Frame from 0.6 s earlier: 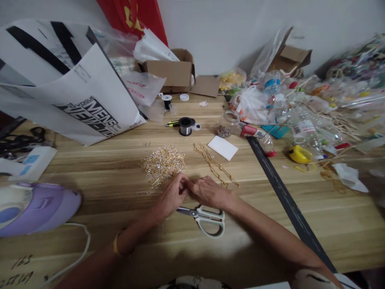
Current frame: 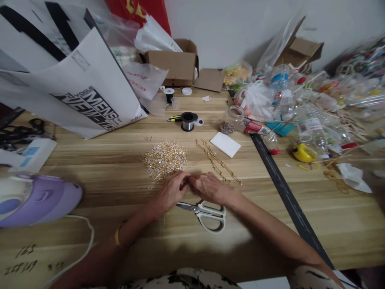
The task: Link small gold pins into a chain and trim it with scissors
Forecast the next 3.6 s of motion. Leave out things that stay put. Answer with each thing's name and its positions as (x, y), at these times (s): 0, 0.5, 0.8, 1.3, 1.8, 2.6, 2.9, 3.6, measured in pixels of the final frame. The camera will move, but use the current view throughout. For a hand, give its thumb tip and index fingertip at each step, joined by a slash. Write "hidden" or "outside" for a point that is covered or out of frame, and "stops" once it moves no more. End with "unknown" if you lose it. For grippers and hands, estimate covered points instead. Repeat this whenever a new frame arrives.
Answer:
left hand: (185, 185)/(190, 182) (183, 185)/(189, 182) (184, 186)/(186, 187) (188, 189)/(186, 193) (186, 187)/(186, 190) stops

